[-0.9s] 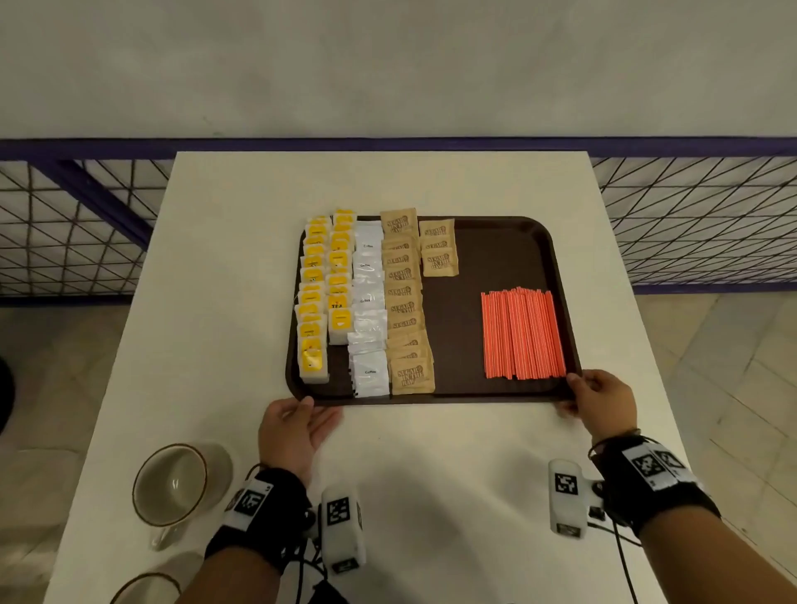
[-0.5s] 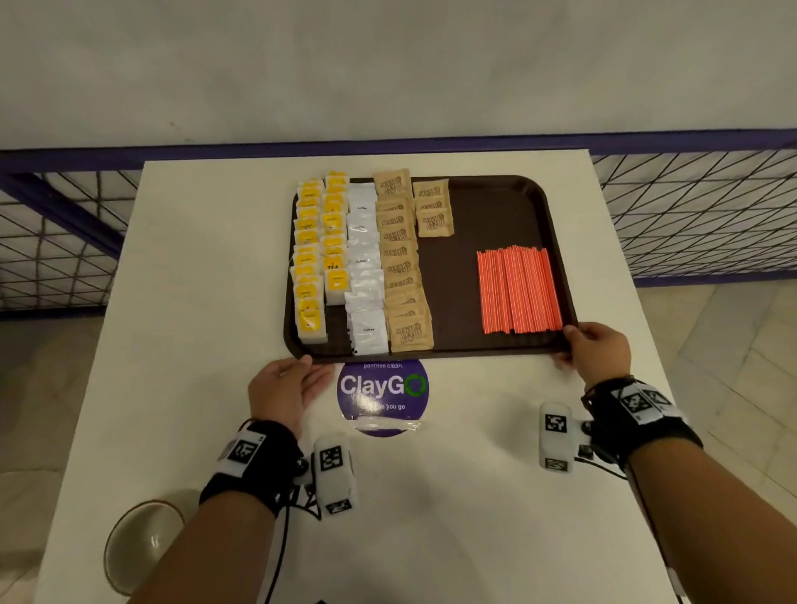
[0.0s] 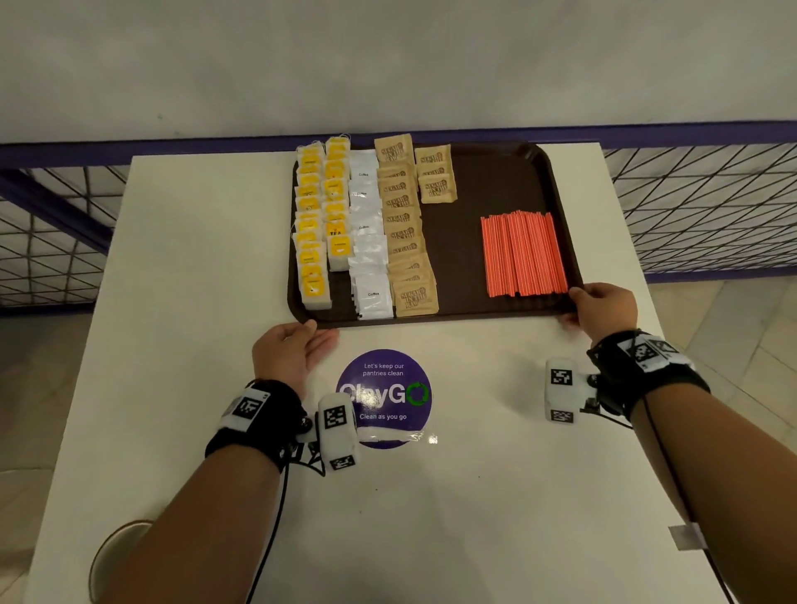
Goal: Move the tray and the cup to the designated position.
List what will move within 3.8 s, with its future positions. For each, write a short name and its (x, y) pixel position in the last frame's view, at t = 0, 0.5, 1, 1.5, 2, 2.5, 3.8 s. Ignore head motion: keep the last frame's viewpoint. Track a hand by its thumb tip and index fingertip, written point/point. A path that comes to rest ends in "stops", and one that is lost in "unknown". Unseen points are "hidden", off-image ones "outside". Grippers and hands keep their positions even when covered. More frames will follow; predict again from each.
beige cup with brown rim: (120, 558) (120, 558) (120, 558) (120, 558) (199, 547) (261, 532) (228, 280)
white cup with dark brown rim: hidden hidden hidden outside outside (178, 570) (164, 303)
left hand: (313, 324)/(315, 327) (317, 314)/(320, 317) (276, 521)/(281, 514) outside outside outside/(139, 527) (179, 344)/(185, 358)
right hand: (574, 288)/(568, 298) (574, 279)/(569, 290) (528, 443)/(522, 453) outside/(255, 513) (228, 541)/(155, 521) (314, 553)/(283, 492) (247, 320)/(238, 341)

